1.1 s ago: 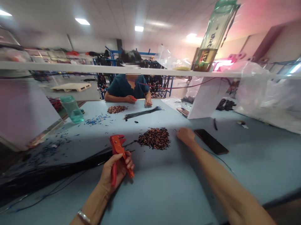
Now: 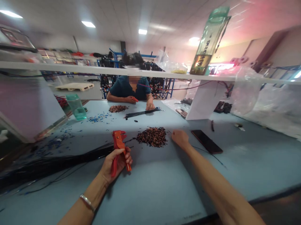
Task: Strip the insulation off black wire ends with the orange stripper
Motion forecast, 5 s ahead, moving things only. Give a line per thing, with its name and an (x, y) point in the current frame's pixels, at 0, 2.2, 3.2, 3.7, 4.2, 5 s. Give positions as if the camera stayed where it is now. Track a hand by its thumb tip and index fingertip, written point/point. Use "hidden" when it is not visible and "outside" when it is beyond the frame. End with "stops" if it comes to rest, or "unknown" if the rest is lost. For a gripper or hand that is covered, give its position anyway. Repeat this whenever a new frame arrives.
orange and red wire stripper: (119, 147) (116, 152) (144, 162) (143, 159) (145, 165) (148, 171)
single black wire: (195, 147) (200, 158) (190, 155) stops
left hand: (125, 150)/(129, 150) (118, 145)/(122, 142) (142, 177)/(153, 166) (142, 170)/(151, 159) (146, 177)/(154, 162) (147, 176)/(148, 159)
right hand: (171, 136)/(173, 133) (176, 148)/(175, 150) (166, 155)/(165, 158) (167, 155)/(166, 159) (166, 156)/(165, 160) (165, 155)/(164, 161)

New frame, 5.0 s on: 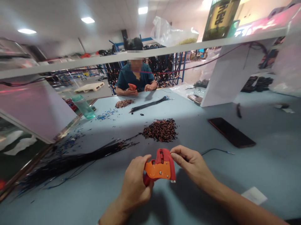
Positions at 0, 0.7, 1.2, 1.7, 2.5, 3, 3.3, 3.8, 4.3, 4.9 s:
single black wire: (202, 154) (199, 154) (198, 155) (200, 152) (202, 147) stops
left hand: (152, 176)/(152, 158) (150, 177)/(155, 162) (148, 175)/(153, 163) (148, 177)/(154, 164) (154, 193)/(166, 179) (157, 192)/(169, 180) (158, 190)/(167, 183) (159, 191)/(166, 185) (162, 193)/(163, 194) (165, 191)/(160, 197)
right hand: (172, 154)/(171, 160) (171, 156)/(171, 161) (168, 157)/(168, 162) (172, 157)/(170, 162) (179, 155)/(177, 159) (177, 156)/(175, 161) (176, 156)/(174, 161) (174, 156)/(172, 161) (177, 158)/(176, 165) (178, 159)/(177, 166)

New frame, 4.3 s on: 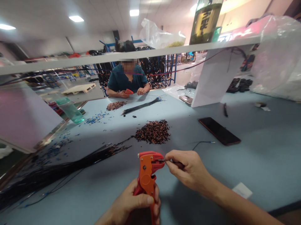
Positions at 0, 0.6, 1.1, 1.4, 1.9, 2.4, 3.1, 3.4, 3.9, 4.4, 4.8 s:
orange and red wire stripper: (146, 181) (147, 181) (147, 181) (148, 181) (148, 181) (147, 176) (138, 171) (141, 173) (137, 172) (150, 188) (149, 187)
single black wire: (193, 149) (193, 149) (193, 149) (193, 149) (191, 151) (190, 150) (193, 148) (189, 150) (186, 156) (183, 164) (180, 164)
left hand: (154, 200)/(156, 200) (157, 198)/(153, 204) (157, 199)/(153, 204) (157, 195)/(152, 201) (158, 194)/(154, 202) (155, 187)/(151, 200) (146, 182)/(150, 184) (146, 184)/(151, 185) (148, 185)/(150, 178) (148, 185)/(150, 175) (143, 185)/(147, 175)
right hand: (169, 161)/(168, 169) (170, 162)/(169, 169) (168, 162)/(169, 168) (169, 162)/(170, 168) (169, 162)/(169, 169) (167, 160)/(166, 166) (169, 155)/(166, 157) (168, 157)/(168, 163) (161, 165)/(163, 173) (155, 176)/(159, 176) (155, 181)/(160, 183)

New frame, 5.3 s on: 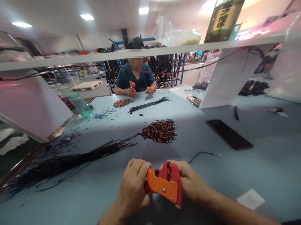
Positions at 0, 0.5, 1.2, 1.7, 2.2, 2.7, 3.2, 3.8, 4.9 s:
orange and red wire stripper: (155, 182) (154, 182) (154, 182) (155, 183) (156, 183) (155, 180) (131, 155) (134, 161) (123, 154)
single black wire: (189, 162) (189, 163) (189, 164) (190, 165) (189, 165) (189, 164) (196, 162) (196, 154) (195, 153)
left hand: (152, 179)/(154, 169) (151, 179)/(153, 174) (151, 180)/(154, 176) (152, 180)/(153, 179) (151, 179)/(152, 182) (152, 178)/(150, 186) (139, 160)/(140, 165) (131, 161)/(142, 167) (124, 156)/(138, 155)
right hand: (161, 178)/(164, 184) (158, 177)/(164, 186) (159, 178)/(168, 187) (159, 179)/(169, 188) (160, 181)/(168, 190) (160, 182)/(169, 192) (167, 163)/(161, 161) (174, 163)/(173, 167) (173, 163)/(175, 169)

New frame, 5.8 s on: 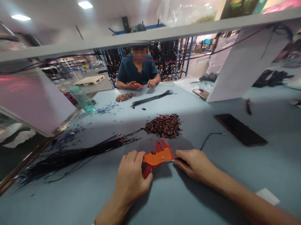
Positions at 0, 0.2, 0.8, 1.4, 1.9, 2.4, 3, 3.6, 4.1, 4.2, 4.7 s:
orange and red wire stripper: (151, 160) (152, 160) (153, 163) (151, 164) (143, 157) (119, 147) (128, 150) (127, 152) (134, 152) (137, 154) (140, 160)
single black wire: (200, 149) (201, 150) (203, 148) (202, 148) (202, 146) (203, 146) (206, 143) (197, 148) (204, 150) (205, 151) (211, 148)
left hand: (148, 168)/(147, 156) (146, 168)/(146, 156) (145, 167)/(148, 156) (140, 164)/(145, 158) (137, 159)/(137, 153) (127, 153)/(130, 145) (131, 153)/(139, 150) (131, 153)/(138, 151) (137, 158)/(145, 148) (141, 163)/(150, 150) (149, 175)/(152, 157)
right hand: (176, 160)/(179, 164) (176, 159)/(179, 165) (178, 155)/(176, 159) (178, 155)/(175, 160) (178, 154)/(177, 159) (179, 156)/(178, 161) (177, 144)/(177, 147) (172, 150)/(171, 153) (176, 144)/(175, 148) (176, 145)/(176, 151) (179, 150)/(177, 154)

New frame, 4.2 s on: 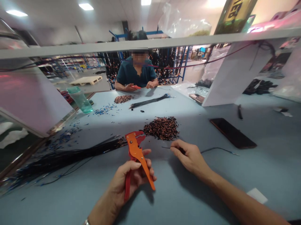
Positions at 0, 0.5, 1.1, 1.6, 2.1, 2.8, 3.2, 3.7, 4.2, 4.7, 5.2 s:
orange and red wire stripper: (136, 155) (139, 161) (149, 167) (138, 161) (140, 163) (154, 172) (155, 173) (155, 174) (143, 167) (152, 169) (153, 172)
single black wire: (201, 153) (207, 149) (205, 157) (208, 153) (207, 153) (208, 156) (206, 157) (205, 158) (199, 153) (205, 150) (206, 150)
left hand: (139, 164)/(148, 151) (148, 176)/(151, 158) (146, 171)/(149, 161) (148, 171)/(148, 160) (150, 174)/(149, 162) (147, 173)/(153, 161) (148, 174)/(153, 161) (147, 175)/(155, 161) (152, 176)/(153, 161) (155, 188)/(165, 172) (155, 194)/(167, 177)
right hand: (173, 147)/(174, 152) (177, 152)/(175, 155) (172, 151)/(173, 155) (176, 152)/(178, 158) (175, 157)/(177, 163) (174, 149)/(175, 156) (173, 153)/(176, 160) (171, 155)/(174, 161) (170, 161)/(171, 164) (176, 155)/(178, 162) (176, 154)/(176, 161)

